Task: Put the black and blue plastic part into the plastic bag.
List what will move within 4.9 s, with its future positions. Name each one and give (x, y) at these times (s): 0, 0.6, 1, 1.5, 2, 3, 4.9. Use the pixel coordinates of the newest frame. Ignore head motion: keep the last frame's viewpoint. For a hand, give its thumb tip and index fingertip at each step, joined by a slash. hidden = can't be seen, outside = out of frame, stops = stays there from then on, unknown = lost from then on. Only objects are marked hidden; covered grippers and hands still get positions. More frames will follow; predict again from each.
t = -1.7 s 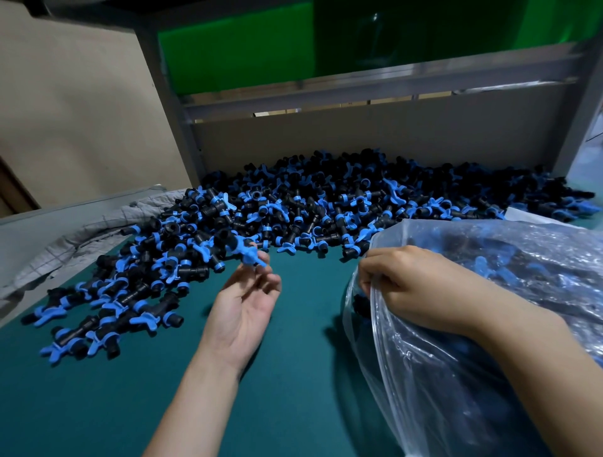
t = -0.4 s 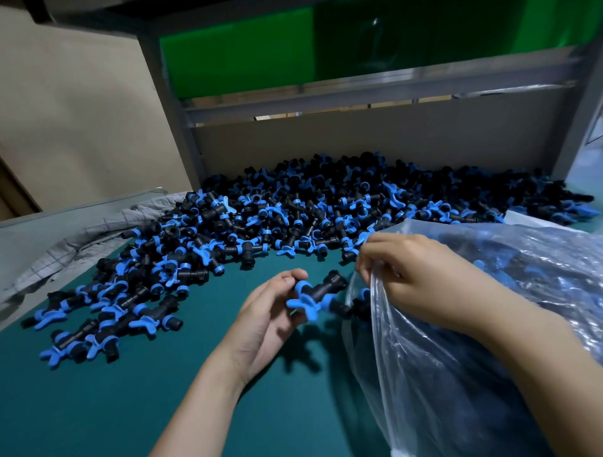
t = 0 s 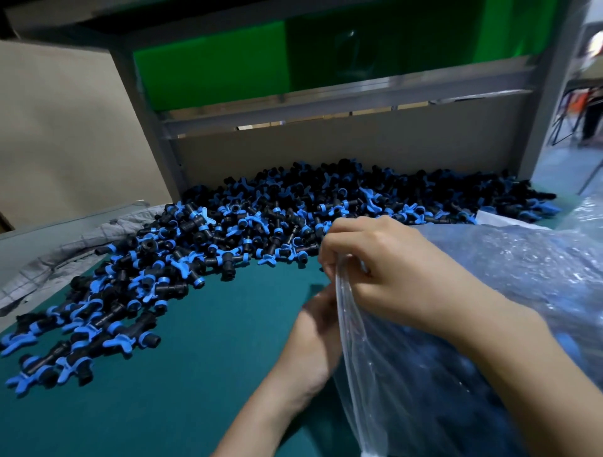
clear plastic zip bag: (466, 335) (467, 331) (450, 333) (450, 331) (455, 323) (440, 330) (486, 324)
black and blue plastic valve: (228, 262) (228, 262) (228, 262) (240, 268) (266, 263) (248, 270) hidden
left hand: (359, 315)/(361, 323) (343, 298)/(351, 297) (224, 288)/(208, 270) (219, 267)/(219, 258) (244, 270)/(247, 267) (246, 284)/(260, 282) unknown
right hand: (355, 264)/(330, 275) (354, 268)/(338, 278) (363, 281)/(341, 288) (366, 282)/(342, 286) (365, 281)/(339, 285) (361, 277)/(342, 285) (358, 262)/(331, 270)

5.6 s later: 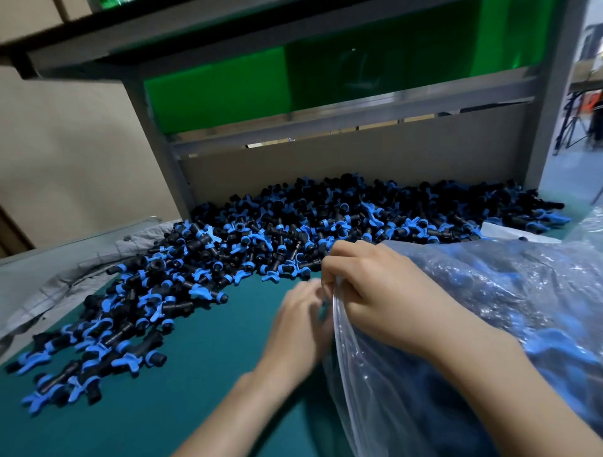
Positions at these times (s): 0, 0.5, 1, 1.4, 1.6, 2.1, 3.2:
clear plastic zip bag: (462, 347) (458, 346) (458, 346) (453, 350) (449, 350) (449, 357) (449, 360)
black and blue plastic valve: (203, 294) (253, 295) (319, 296) (312, 303) (288, 293) (286, 290) (230, 325)
left hand: (368, 307)/(370, 305) (211, 305)/(223, 286) (296, 293)/(305, 287) (299, 299)/(313, 296) (279, 303)/(291, 298) (289, 312)/(283, 304) (254, 311)/(255, 317)
right hand: (344, 281)/(328, 293) (360, 303)/(341, 307) (353, 296)/(342, 299) (354, 296)/(342, 296) (365, 300)/(342, 301) (367, 303)/(338, 302) (363, 300)/(337, 305)

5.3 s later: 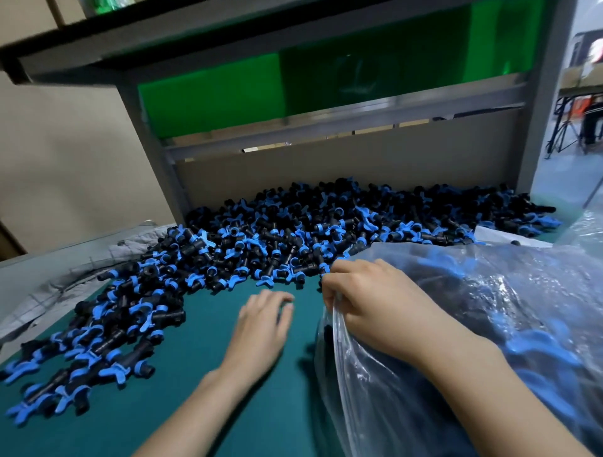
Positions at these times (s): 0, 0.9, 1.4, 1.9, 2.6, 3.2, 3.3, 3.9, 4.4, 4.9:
clear plastic zip bag: (460, 347) (470, 362) (471, 353) (470, 354) (464, 350) (440, 352) (438, 351) stops
black and blue plastic valve: hidden hidden hidden hidden (270, 271) (281, 302) (288, 300) (293, 302) (293, 312) (222, 326)
left hand: (292, 310)/(295, 301) (289, 275)/(274, 256) (275, 244)/(264, 225) (275, 264)/(265, 249) (280, 290)/(277, 290) (272, 306)/(279, 300) (273, 313)/(278, 299) (271, 308)/(276, 309) (276, 310)/(279, 305) (243, 318)/(244, 317)
right hand: (342, 292)/(327, 304) (346, 294)/(347, 304) (351, 294)/(344, 302) (352, 295)/(341, 300) (347, 293)/(344, 302) (348, 291)/(344, 300) (349, 292)/(343, 301) (344, 289)/(344, 303) stops

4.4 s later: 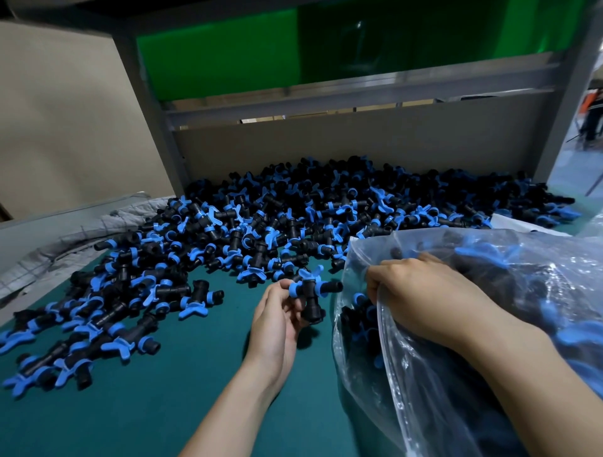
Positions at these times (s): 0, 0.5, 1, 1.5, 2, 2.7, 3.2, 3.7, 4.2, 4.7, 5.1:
clear plastic zip bag: (471, 337) (471, 336) (471, 337) (494, 336) hidden hidden hidden (497, 336) (503, 356) (471, 345) (464, 347)
black and blue plastic valve: (310, 292) (235, 303) (282, 274) (336, 297) hidden hidden hidden hidden hidden hidden hidden
black and blue plastic valve: (296, 281) (296, 281) (296, 281) (296, 281) (296, 281) (296, 281) (296, 281) (297, 284) (269, 279) (273, 272) (278, 282)
left hand: (292, 289)/(295, 283) (257, 296)/(259, 295) (272, 283)/(281, 288) (313, 287)/(324, 288) unknown
right hand: (375, 272)/(370, 286) (374, 273)/(370, 288) (373, 274)/(369, 288) (370, 266)/(357, 276) unknown

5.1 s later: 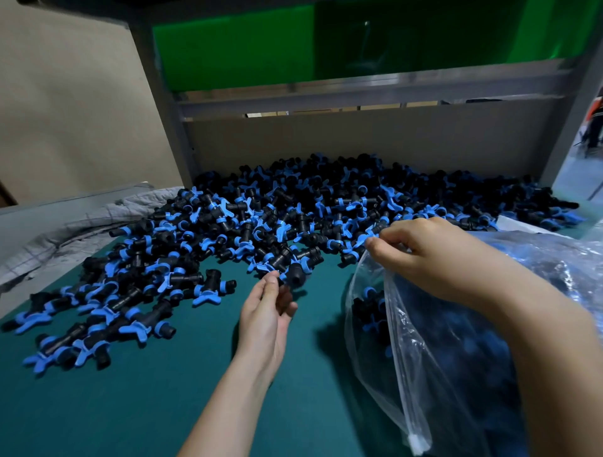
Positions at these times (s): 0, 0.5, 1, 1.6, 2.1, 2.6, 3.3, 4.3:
black and blue plastic valve: (291, 273) (302, 274) (301, 271) (250, 290) (368, 285) hidden hidden hidden
left hand: (274, 277)/(281, 273) (280, 275)/(288, 272) (280, 281)/(286, 272) (266, 283)/(265, 278) (358, 286)/(369, 293) (355, 279)/(358, 301) (273, 273)/(270, 264) (269, 281)/(273, 282)
right hand: (365, 235)/(405, 255) (366, 235)/(403, 257) (366, 236)/(406, 256) (365, 237)/(406, 255) (356, 235)/(392, 254) (347, 241)/(383, 261) (347, 245)/(390, 262) (348, 247)/(387, 265)

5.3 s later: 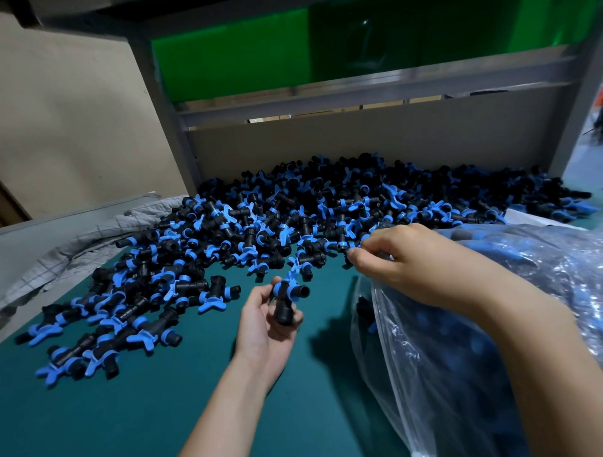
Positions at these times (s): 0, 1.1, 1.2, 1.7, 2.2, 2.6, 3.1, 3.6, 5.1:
clear plastic zip bag: (481, 335) (494, 343) (491, 344) (493, 344) (492, 344) (490, 344) (487, 344) (485, 344) (498, 350)
black and blue plastic valve: (286, 294) (379, 365) (378, 367) (371, 378) (365, 388) (365, 388) (365, 388) (365, 388) hidden
black and blue plastic valve: (216, 295) (216, 295) (216, 295) (219, 287) (280, 285) (289, 275) (294, 276) (307, 279) hidden
left hand: (278, 285)/(285, 282) (412, 359)/(425, 352) (386, 337)/(402, 329) (239, 293)/(234, 277) (258, 266)/(266, 269) (267, 267)/(274, 277) (274, 274)/(282, 271) (284, 283)/(287, 268) (425, 366)/(435, 350)

